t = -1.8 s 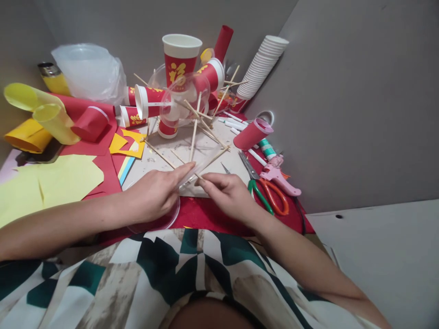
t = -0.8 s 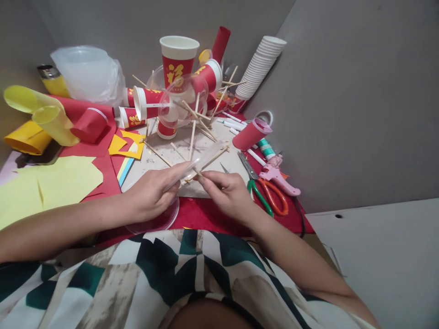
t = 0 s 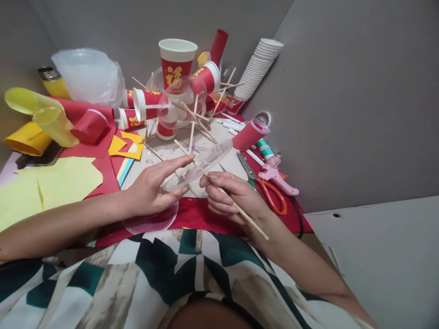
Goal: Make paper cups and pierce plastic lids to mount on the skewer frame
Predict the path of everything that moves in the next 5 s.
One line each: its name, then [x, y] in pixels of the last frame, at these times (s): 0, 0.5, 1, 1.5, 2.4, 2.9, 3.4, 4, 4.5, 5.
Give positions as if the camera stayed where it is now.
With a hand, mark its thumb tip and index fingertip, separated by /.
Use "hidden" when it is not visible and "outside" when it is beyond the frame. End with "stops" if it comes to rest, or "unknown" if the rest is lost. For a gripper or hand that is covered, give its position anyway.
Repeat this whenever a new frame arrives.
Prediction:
clear round plastic lid: [199, 167] [193, 166] [193, 172] [191, 164] [190, 153] [191, 166] [194, 157] [193, 167] [193, 159] [192, 165]
wooden skewer: [218, 186] [207, 181] [218, 196] [212, 188] [207, 174] [192, 174] [207, 175] [202, 171] [198, 169] [192, 175]
left hand: [186, 189]/[199, 158] [176, 180]/[197, 160] [179, 189]/[198, 161] [174, 186]/[195, 160] [178, 177]/[190, 146] [169, 182]/[193, 159] [184, 192]/[193, 151] [174, 184]/[194, 161] [184, 186]/[190, 149] [177, 183]/[197, 161]
right hand: [207, 180]/[202, 187] [198, 178]/[196, 189] [200, 181]/[197, 192] [198, 177]/[196, 188] [197, 169]/[193, 176] [189, 176]/[184, 180] [196, 170]/[198, 181] [188, 175]/[186, 185] [194, 170]/[189, 180] [191, 178]/[193, 186]

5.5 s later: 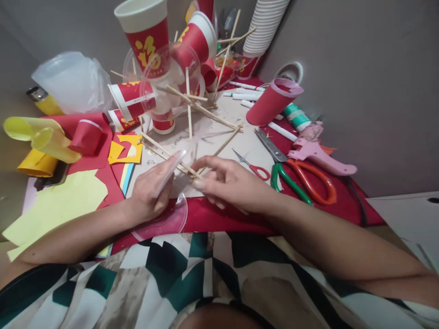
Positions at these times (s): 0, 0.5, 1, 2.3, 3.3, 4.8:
clear round plastic lid: [175, 164] [176, 153] [173, 152] [165, 150] [169, 154] [140, 155]
wooden skewer: [193, 172] [203, 179] [198, 171] [181, 169] [184, 171] [162, 174]
left hand: [174, 182]/[186, 156] [169, 179]/[174, 153] [167, 175]/[178, 154] [160, 176]/[165, 151] [163, 170]/[168, 155] [129, 157]/[129, 150]
right hand: [191, 184]/[192, 181] [196, 178]/[196, 194] [200, 178]/[193, 186] [191, 183]/[187, 184] [191, 185]/[177, 173] [197, 177]/[178, 186]

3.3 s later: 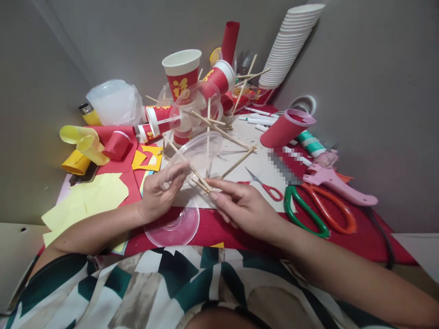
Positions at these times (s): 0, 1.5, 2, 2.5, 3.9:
clear round plastic lid: [191, 164] [166, 164] hidden hidden [177, 199]
wooden skewer: [202, 181] [185, 180] hidden hidden [175, 198]
left hand: [184, 177]/[191, 165] [161, 164]/[161, 158] unknown
right hand: [208, 194]/[195, 182] [216, 186]/[197, 192] [201, 212]/[193, 220] [197, 216]/[191, 210] [216, 220]/[219, 229]

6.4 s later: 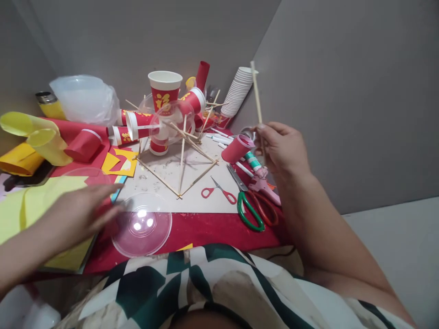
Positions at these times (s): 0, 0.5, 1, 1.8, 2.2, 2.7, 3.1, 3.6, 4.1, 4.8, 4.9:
wooden skewer: [259, 110] [231, 113] [220, 124] [215, 137] stops
clear round plastic lid: [142, 224] [142, 224] [142, 224] [142, 224] [142, 224] [142, 224] [142, 224] [151, 223] [156, 203] [162, 184] [162, 185]
small red scissors: [218, 190] [218, 190] [218, 190] [218, 190] [211, 192] [187, 189] [186, 194] [184, 196] [200, 186] [219, 169] [206, 182]
left hand: [119, 202]/[117, 190] [141, 226]/[152, 211] [146, 223]/[154, 201] [148, 219]/[154, 192] [183, 209]/[180, 202] [189, 203]/[182, 204] [136, 198]/[134, 192] [143, 195]/[143, 199] [156, 186]/[157, 181] [157, 189]/[163, 182] [158, 189]/[162, 182]
right hand: [255, 128]/[253, 130] [218, 111]/[219, 114] [222, 113]/[222, 114] [231, 194]/[236, 201] [226, 199]/[227, 205] [187, 205]/[194, 212] [182, 209]/[184, 213] [180, 208]/[179, 209] [190, 199]/[191, 196] [202, 184]/[200, 189] [198, 191]/[200, 201]

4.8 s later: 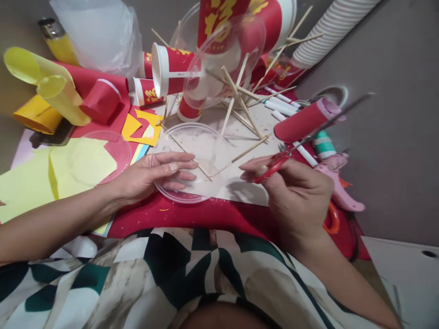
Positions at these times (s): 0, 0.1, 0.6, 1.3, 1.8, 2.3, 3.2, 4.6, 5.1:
clear round plastic lid: [192, 163] [192, 163] [188, 176] [187, 176] [184, 190] [183, 201] [186, 192] [188, 196] [188, 197]
small red scissors: [292, 151] [260, 167] [208, 200] [224, 164] [234, 177] [226, 164] [223, 184] [225, 189] [225, 193]
left hand: [184, 167]/[192, 158] [185, 167]/[191, 158] [189, 172]/[190, 169] [181, 172]/[181, 169] [180, 170]/[177, 145] [208, 199]/[186, 223] [189, 191]/[189, 188] [191, 197]/[192, 196] [190, 196]/[191, 195]
right hand: [251, 169]/[245, 175] [243, 179]/[244, 191] [213, 212]/[236, 229] [215, 189]/[223, 187] [256, 174]/[256, 207] [239, 199]/[216, 152] [214, 180]/[213, 191] [203, 186]/[202, 197] [204, 191]/[202, 198]

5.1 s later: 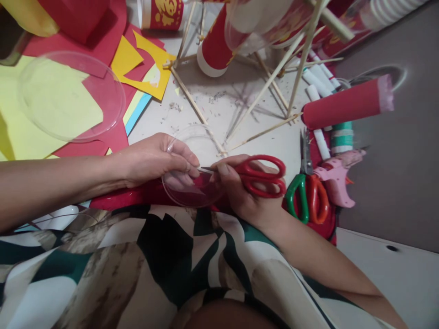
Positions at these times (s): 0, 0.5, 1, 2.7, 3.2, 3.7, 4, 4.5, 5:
clear round plastic lid: [194, 172] [195, 170] [192, 172] [174, 152] [170, 152] stops
small red scissors: [244, 174] [266, 185] [235, 178] [267, 149] [203, 140] [211, 142] [210, 141] [202, 142] [204, 140]
left hand: [196, 172]/[199, 171] [197, 172]/[197, 170] [195, 171]/[196, 171] [159, 168]/[164, 176] [180, 201]/[174, 174] [180, 198]/[176, 173] [171, 186]/[175, 175] [175, 189]/[177, 174] [174, 188]/[177, 173]
right hand: [219, 167]/[213, 175] [221, 170]/[213, 175] [215, 174]/[210, 181] [223, 147]/[216, 152] [185, 138]/[181, 148] [186, 143]/[179, 147] [186, 140]/[179, 145] [183, 146]/[177, 153] [186, 141]/[179, 149]

